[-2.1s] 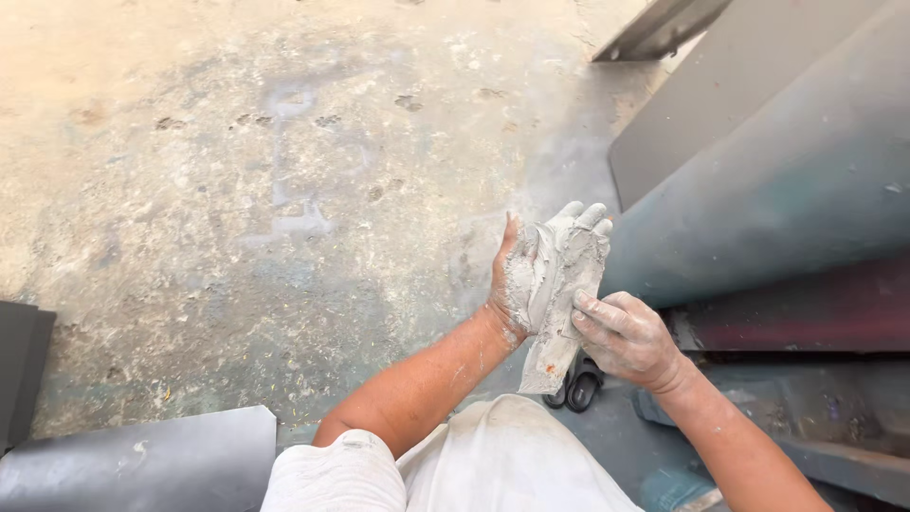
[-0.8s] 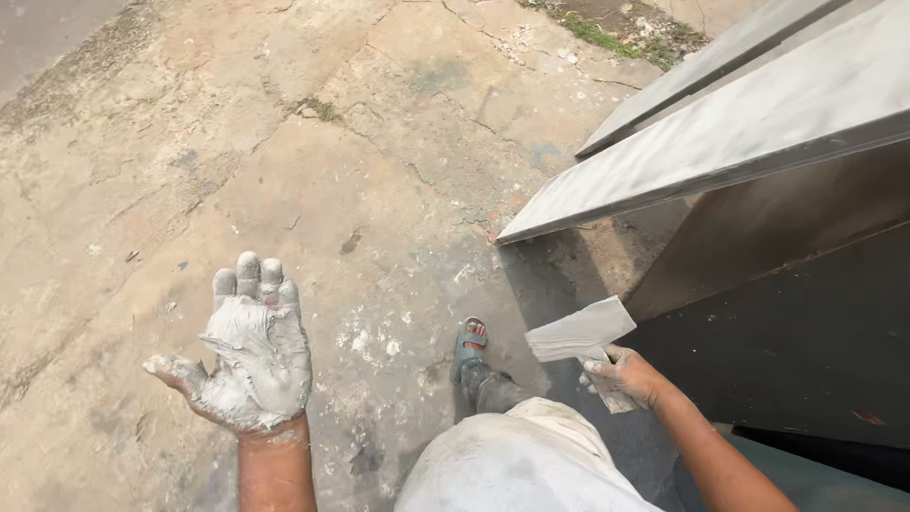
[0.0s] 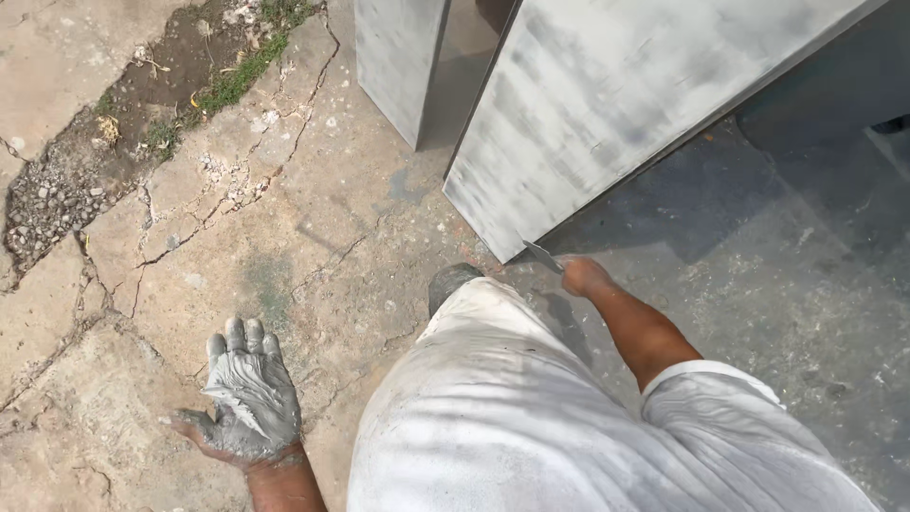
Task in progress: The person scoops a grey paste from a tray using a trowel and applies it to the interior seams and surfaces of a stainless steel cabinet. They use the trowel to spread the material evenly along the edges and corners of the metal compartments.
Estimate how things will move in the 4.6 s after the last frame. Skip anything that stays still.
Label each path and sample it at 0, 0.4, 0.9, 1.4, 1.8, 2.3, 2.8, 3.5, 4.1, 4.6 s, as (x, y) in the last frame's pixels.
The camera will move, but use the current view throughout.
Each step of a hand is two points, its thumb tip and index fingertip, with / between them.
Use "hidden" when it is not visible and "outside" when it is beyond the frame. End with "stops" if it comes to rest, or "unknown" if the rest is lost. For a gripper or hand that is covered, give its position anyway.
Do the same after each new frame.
T-shaped metal putty trowel: (545, 259) (489, 247) (250, 85) outside outside outside outside outside outside outside
left hand: (172, 421)/(219, 333) (18, 235)/(105, 186) outside outside outside outside outside outside outside outside
right hand: (563, 276)/(559, 270) (497, 263)/(502, 259) (265, 101)/(263, 90) (174, 39)/(189, 44) outside outside outside outside outside outside

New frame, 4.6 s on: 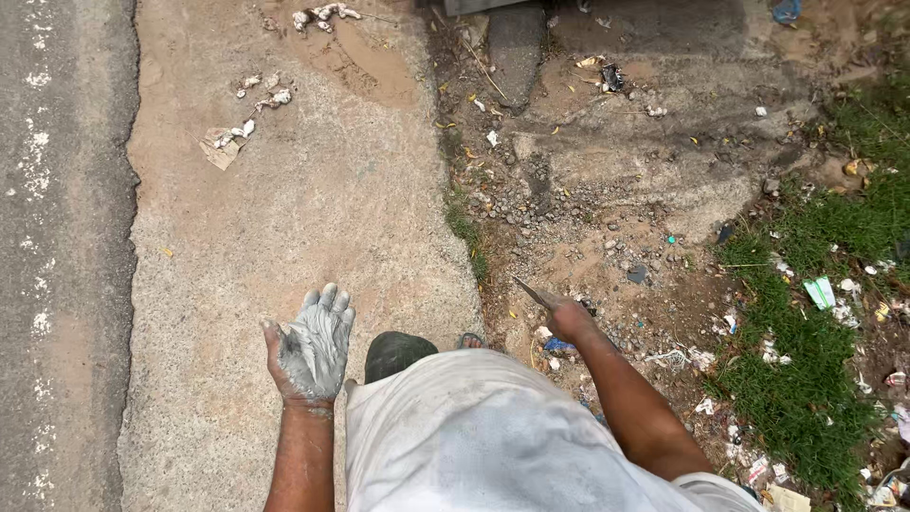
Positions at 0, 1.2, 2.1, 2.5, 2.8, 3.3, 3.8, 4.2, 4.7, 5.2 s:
T-shaped metal putty trowel: (535, 296) outside outside outside outside outside outside outside outside outside
left hand: (262, 320)/(316, 290) outside outside outside outside outside outside outside outside outside
right hand: (550, 310)/(529, 279) outside outside outside outside outside outside outside outside outside

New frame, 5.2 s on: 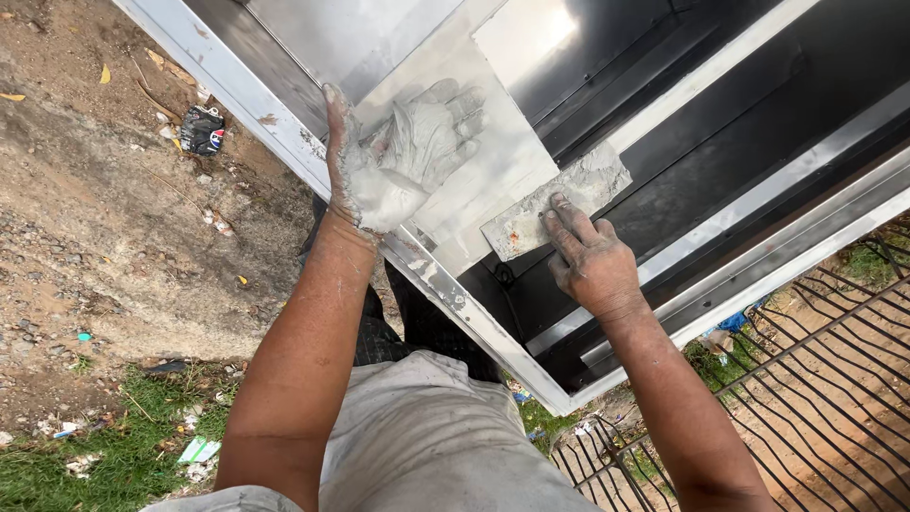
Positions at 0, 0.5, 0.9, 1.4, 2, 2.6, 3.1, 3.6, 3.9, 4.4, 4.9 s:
T-shaped metal putty trowel: (559, 203) (617, 162) (654, 184) (678, 164) (599, 267) (604, 169) (611, 181) (672, 121) (667, 121) (710, 104) (706, 92)
left hand: (316, 88)/(429, 72) (319, 95)/(424, 79) (320, 79)/(429, 70) (322, 67)/(431, 61) (343, 79)/(445, 91) (346, 78)/(444, 94) (340, 83)/(437, 96) (349, 77)/(446, 93) (343, 73)/(442, 86) (348, 71)/(441, 90) (342, 80)/(440, 96)
right hand: (559, 262)/(547, 216) (617, 229)/(605, 180) (650, 235)/(642, 189) (674, 218)/(663, 172) (600, 315)/(582, 273) (608, 232)/(589, 182) (620, 244)/(603, 198) (672, 192)/(658, 136) (673, 181)/(655, 135) (708, 172)/(693, 115) (709, 158)/(690, 105)

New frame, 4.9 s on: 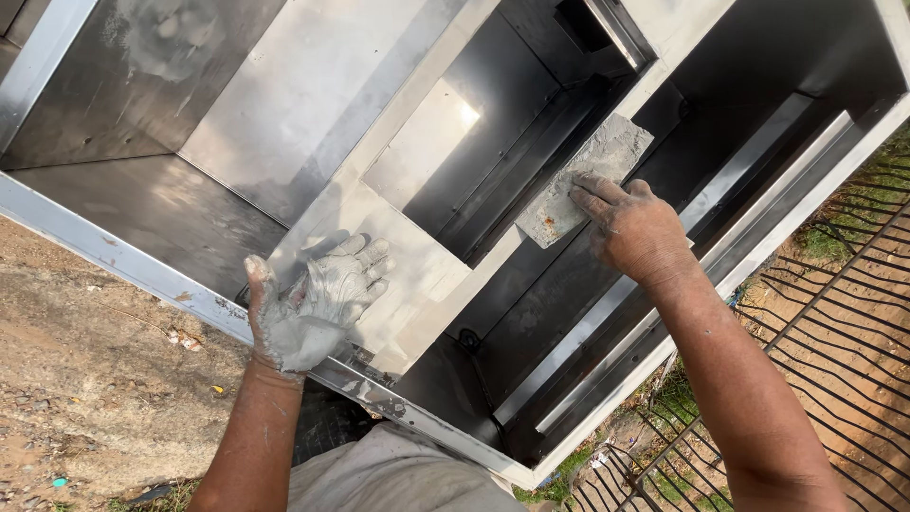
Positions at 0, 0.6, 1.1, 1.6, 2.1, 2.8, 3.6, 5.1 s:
T-shaped metal putty trowel: (586, 182) (650, 177) (695, 149) (556, 277) (565, 322) (622, 169) (652, 173) (734, 28)
left hand: (239, 264)/(347, 236) (254, 252)/(325, 240) (261, 248)/(361, 238) (277, 231)/(354, 211) (426, 160)/(477, 147) outside/(533, 28) outside/(532, 40) outside/(535, 44)
right hand: (603, 236)/(576, 194) (622, 201)/(624, 172) (652, 191)/(659, 171) (526, 307)/(529, 292) (557, 369)/(548, 322) (622, 225)/(612, 178) (653, 221)/(640, 175) (738, 89)/(733, 34)

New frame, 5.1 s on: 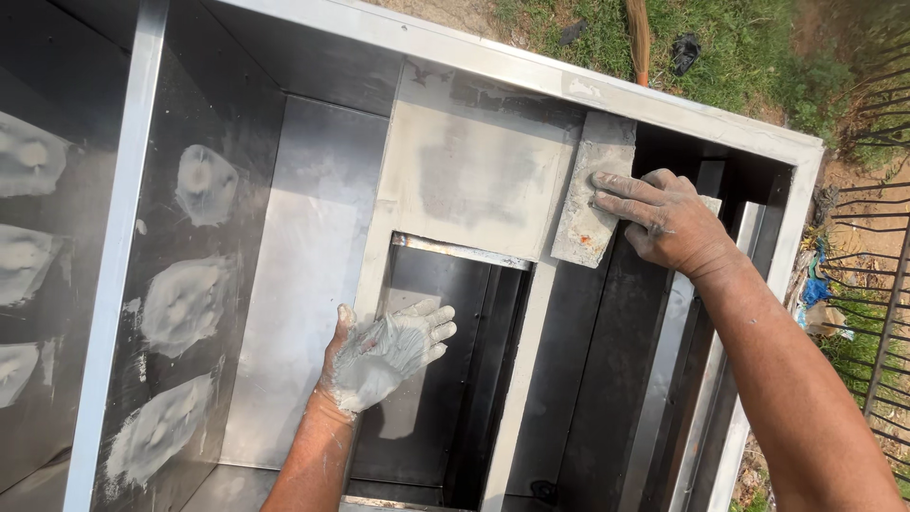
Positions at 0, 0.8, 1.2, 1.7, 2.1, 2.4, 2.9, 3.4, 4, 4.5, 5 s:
T-shaped metal putty trowel: (597, 191) (598, 164) (575, 272) (553, 492) (550, 412) (603, 180) (632, 460) outside outside outside (516, 346)
left hand: (336, 308)/(431, 309) (336, 306)/(432, 307) (334, 301)/(432, 302) (341, 302)/(434, 305) (336, 299)/(431, 307) (332, 300)/(429, 308) (349, 324)/(439, 325) (493, 503)/(514, 444) outside/(473, 490) outside/(342, 431) outside/(278, 442)
right hand: (636, 231)/(598, 202) (584, 195)/(571, 159) (565, 311)/(554, 274) outside/(549, 483) (561, 454)/(551, 392) (612, 222)/(603, 161) (621, 508)/(596, 463) outside outside outside (544, 371)/(522, 339)

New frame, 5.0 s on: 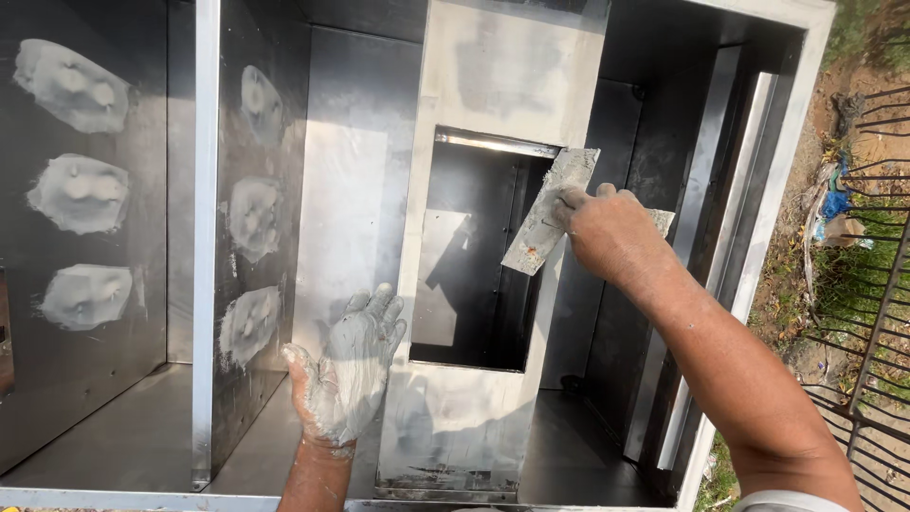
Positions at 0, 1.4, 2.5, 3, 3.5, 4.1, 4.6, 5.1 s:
T-shaped metal putty trowel: (555, 212) (491, 122) (502, 49) (482, 45) (466, 81) (462, 152) (473, 208) (438, 265)
left hand: (282, 348)/(367, 292) (364, 252)/(443, 238) (439, 266)/(492, 278) (437, 269)/(493, 278) (437, 260)/(493, 267) (448, 284)/(498, 276) (457, 387)/(490, 384) (398, 410)/(445, 387)
right hand: (581, 229)/(559, 206) (532, 164)/(488, 130) (538, 79)/(497, 53) (526, 72)/(488, 44) (512, 120)/(475, 90) (507, 187)/(465, 161) (496, 243)/(458, 223) (482, 291)/(444, 274)

